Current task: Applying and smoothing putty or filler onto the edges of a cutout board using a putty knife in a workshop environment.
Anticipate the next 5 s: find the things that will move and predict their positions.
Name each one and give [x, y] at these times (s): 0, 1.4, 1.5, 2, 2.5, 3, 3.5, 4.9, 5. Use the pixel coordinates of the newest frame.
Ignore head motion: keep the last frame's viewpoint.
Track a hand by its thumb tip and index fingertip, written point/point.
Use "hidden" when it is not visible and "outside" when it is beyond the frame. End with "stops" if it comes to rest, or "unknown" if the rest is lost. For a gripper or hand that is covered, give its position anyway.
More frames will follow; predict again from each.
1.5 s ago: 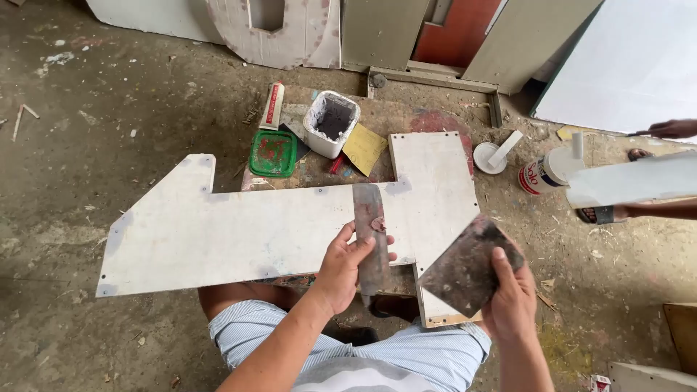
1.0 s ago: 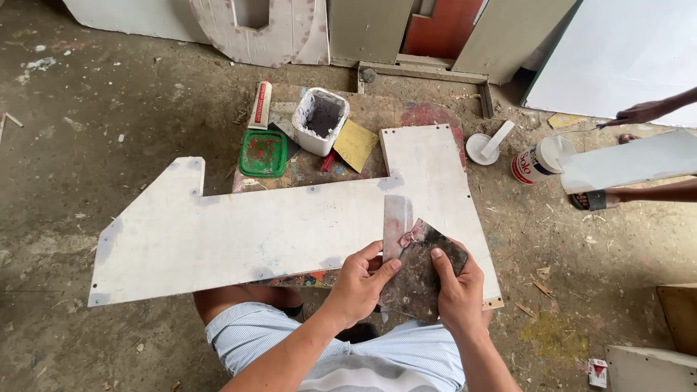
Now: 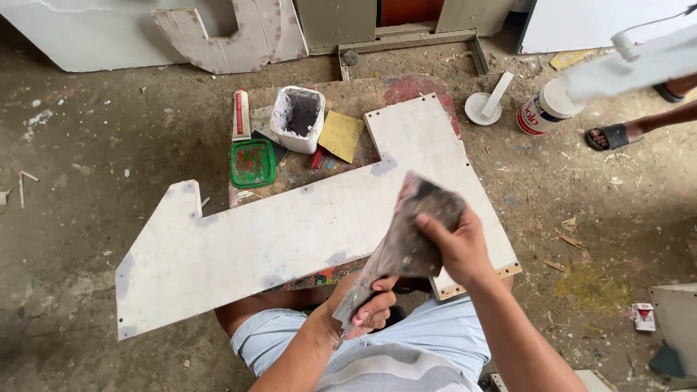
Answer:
long narrow metal putty knife blade: [365, 282] [386, 244] [386, 242] [385, 248] [363, 235] [373, 236] [373, 237] [369, 236] [368, 233]
wide rectangular metal scraper: [419, 226] [447, 213] [446, 214] [421, 241] [440, 226] [409, 247] [409, 249] [403, 238] [395, 239]
left hand: [377, 273]/[377, 285] [384, 241]/[384, 244] [385, 240]/[382, 250] [387, 242]/[379, 258] [356, 227]/[365, 231] [380, 246]/[376, 255] [379, 249]/[380, 243] stops
right hand: [417, 218]/[429, 212] [474, 221]/[470, 206] [471, 223]/[468, 216] [428, 241]/[416, 240] [444, 239]/[431, 214] [410, 254]/[390, 226] [409, 257]/[387, 230] [424, 248]/[389, 220] [404, 263]/[374, 237]

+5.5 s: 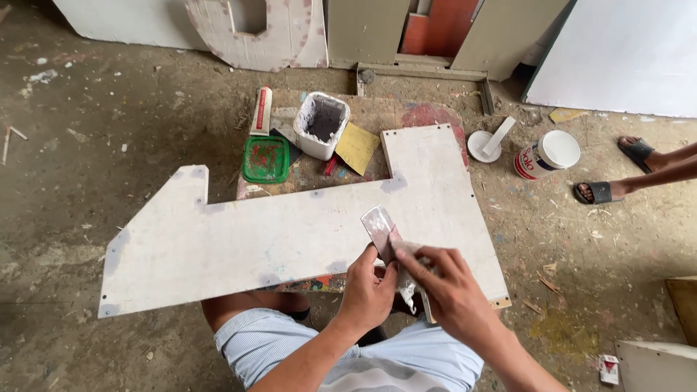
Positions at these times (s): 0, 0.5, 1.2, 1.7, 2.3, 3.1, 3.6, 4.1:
long narrow metal putty knife blade: [389, 246] [405, 271] [386, 248] [396, 273] [399, 248] [440, 297] [357, 222] [376, 227]
wide rectangular metal scraper: [418, 254] [440, 249] [484, 247] [452, 238] [478, 240] [498, 262] [479, 269] [423, 282]
left hand: [396, 262]/[390, 269] [405, 277]/[410, 259] [381, 255]/[385, 245] [412, 267]/[402, 287] [405, 263]/[402, 264] [439, 303]/[433, 298] [371, 231]/[368, 235] [396, 247]/[393, 247]
right hand: [424, 278]/[401, 250] [447, 270]/[424, 260] [506, 251]/[500, 237] [464, 230]/[466, 221] [503, 253]/[504, 225] [492, 236]/[477, 248] [486, 250]/[478, 255] [437, 270]/[432, 254]

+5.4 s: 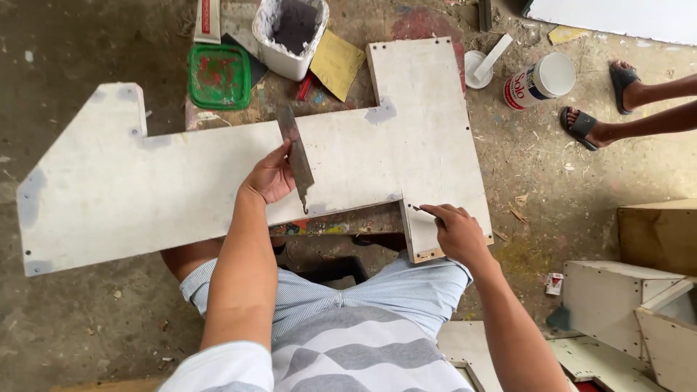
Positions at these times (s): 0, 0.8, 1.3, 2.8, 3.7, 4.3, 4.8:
wide rectangular metal scraper: [442, 213] [435, 214] [445, 216] [433, 171] [419, 163] [423, 164] [439, 175]
right hand: [437, 219]/[420, 208] [428, 222]/[412, 207] [432, 227]/[412, 214] [432, 189]/[408, 193] [427, 183]/[406, 191] [433, 185]/[410, 191] [430, 186]/[412, 182]

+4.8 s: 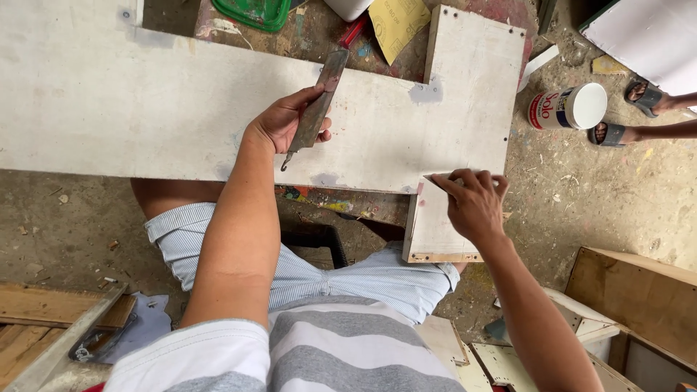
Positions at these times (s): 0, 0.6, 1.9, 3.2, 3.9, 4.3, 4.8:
long narrow metal putty knife blade: [317, 103] [317, 101] [314, 101] [434, 215] [424, 205] [460, 240] [431, 159]
wide rectangular metal scraper: [465, 182] [455, 201] [419, 230] [488, 239] [465, 307] [445, 273] [483, 245]
left hand: [326, 86]/[329, 101] [326, 86]/[327, 102] [324, 85]/[325, 101] [434, 195]/[421, 224] [416, 186]/[414, 213] [462, 206]/[475, 240] [423, 167]/[433, 167]
right hand: [451, 190]/[434, 181] [440, 210]/[423, 201] [425, 214]/[422, 211] [506, 242]/[513, 220] [481, 273]/[446, 262] [453, 239]/[447, 234] [500, 230]/[501, 225]

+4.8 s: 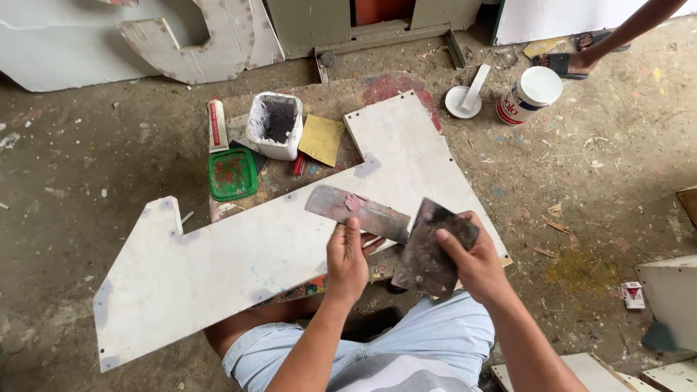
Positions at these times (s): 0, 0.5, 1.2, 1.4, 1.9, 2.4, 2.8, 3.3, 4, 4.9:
long narrow metal putty knife blade: [357, 213] [394, 230] [375, 271] [386, 259] [382, 254] [364, 232] [374, 236] [390, 253] [349, 203] [347, 201]
wide rectangular metal scraper: [435, 249] [429, 258] [469, 224] [446, 225] [427, 269] [444, 269] [427, 279] [471, 264] [451, 165] [373, 99]
left hand: [350, 222]/[367, 217] [393, 252]/[401, 247] [374, 256]/[364, 280] [389, 251]/[383, 254] [383, 234]/[373, 240] [361, 235]/[367, 232] [379, 245]/[381, 234] [385, 243]/[393, 236] [348, 187]/[354, 193] [350, 183]/[351, 188]
right hand: [436, 232]/[440, 228] [423, 238]/[431, 231] [486, 218]/[486, 204] [472, 220]/[460, 213] [423, 258]/[408, 263] [452, 237]/[445, 233] [427, 245]/[419, 237] [479, 238]/[459, 221] [451, 166]/[442, 151] [368, 108]/[355, 112]

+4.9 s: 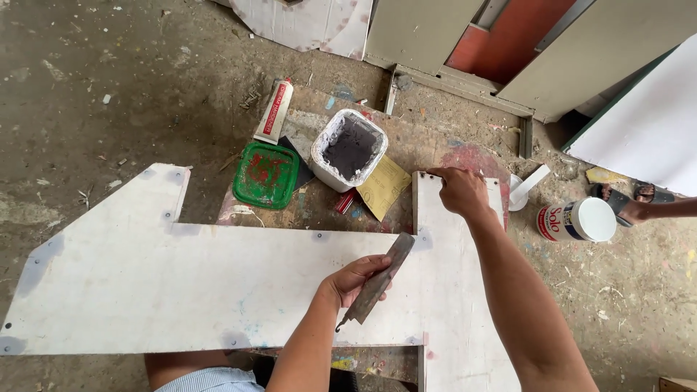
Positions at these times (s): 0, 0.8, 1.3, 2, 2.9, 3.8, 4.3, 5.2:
wide rectangular metal scraper: [455, 174] [457, 189] [467, 178] [464, 186] [458, 177] [530, 194] [518, 184] [512, 188]
right hand: [446, 181]/[427, 174] [441, 198]/[421, 183] [455, 182]/[435, 176] [449, 192]/[431, 180] [451, 186]/[436, 175] [521, 190]/[504, 176] [510, 187]/[488, 175] [502, 200]/[484, 181]

